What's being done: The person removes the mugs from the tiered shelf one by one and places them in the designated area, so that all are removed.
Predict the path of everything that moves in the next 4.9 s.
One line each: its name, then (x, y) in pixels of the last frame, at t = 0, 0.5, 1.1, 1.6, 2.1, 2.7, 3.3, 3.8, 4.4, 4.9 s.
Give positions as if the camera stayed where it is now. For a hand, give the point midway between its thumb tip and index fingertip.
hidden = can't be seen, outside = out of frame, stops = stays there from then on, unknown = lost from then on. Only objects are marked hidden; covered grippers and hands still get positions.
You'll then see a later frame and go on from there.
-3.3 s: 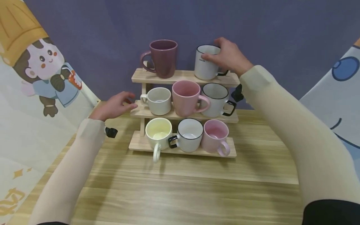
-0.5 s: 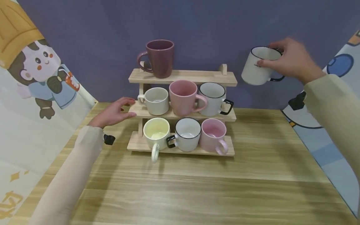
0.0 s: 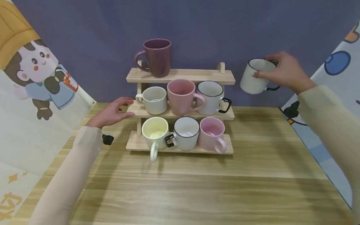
tall white mug with black rim: (257, 76) (252, 87) (244, 103) (239, 108) (238, 110) (237, 110) (243, 111) stops
right hand: (265, 64) (258, 76) (248, 94) (241, 100) (241, 103) (241, 103) (250, 90) (230, 99) (216, 90) (212, 88)

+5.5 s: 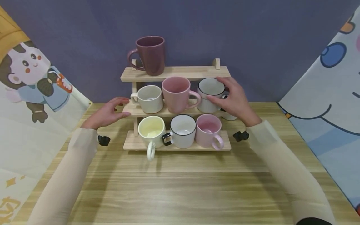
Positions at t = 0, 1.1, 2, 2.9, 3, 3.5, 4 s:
white mug with black rim: (210, 95) (253, 109) (240, 122) (239, 121) (240, 121) (239, 121) (237, 124)
right hand: (214, 87) (260, 101) (245, 116) (244, 116) (244, 116) (244, 115) (243, 111)

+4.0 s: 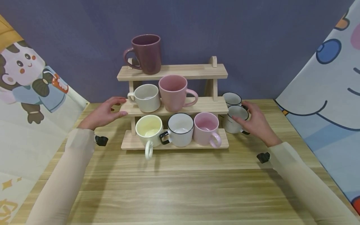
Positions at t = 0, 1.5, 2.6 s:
left hand: (126, 107) (125, 99) (143, 39)
right hand: (240, 109) (222, 107) (222, 108)

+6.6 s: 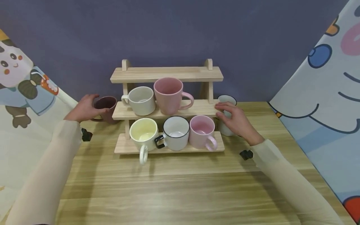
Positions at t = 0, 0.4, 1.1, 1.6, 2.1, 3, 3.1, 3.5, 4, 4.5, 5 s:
small off-white mug: (142, 101) (142, 101) (142, 101) (142, 100) (139, 99) (98, 111) (92, 113) (93, 126) (104, 128) stops
left hand: (103, 102) (99, 86) (138, 94) (144, 93) (141, 93) (97, 105) (93, 108) (93, 121) (103, 124) stops

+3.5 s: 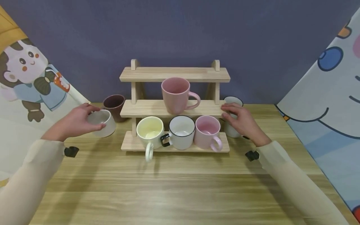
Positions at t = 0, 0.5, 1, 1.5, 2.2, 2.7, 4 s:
small off-white mug: (102, 123) (112, 125) stops
left hand: (102, 118) (111, 121) (113, 122) (113, 121) (108, 113) (121, 107) (127, 107)

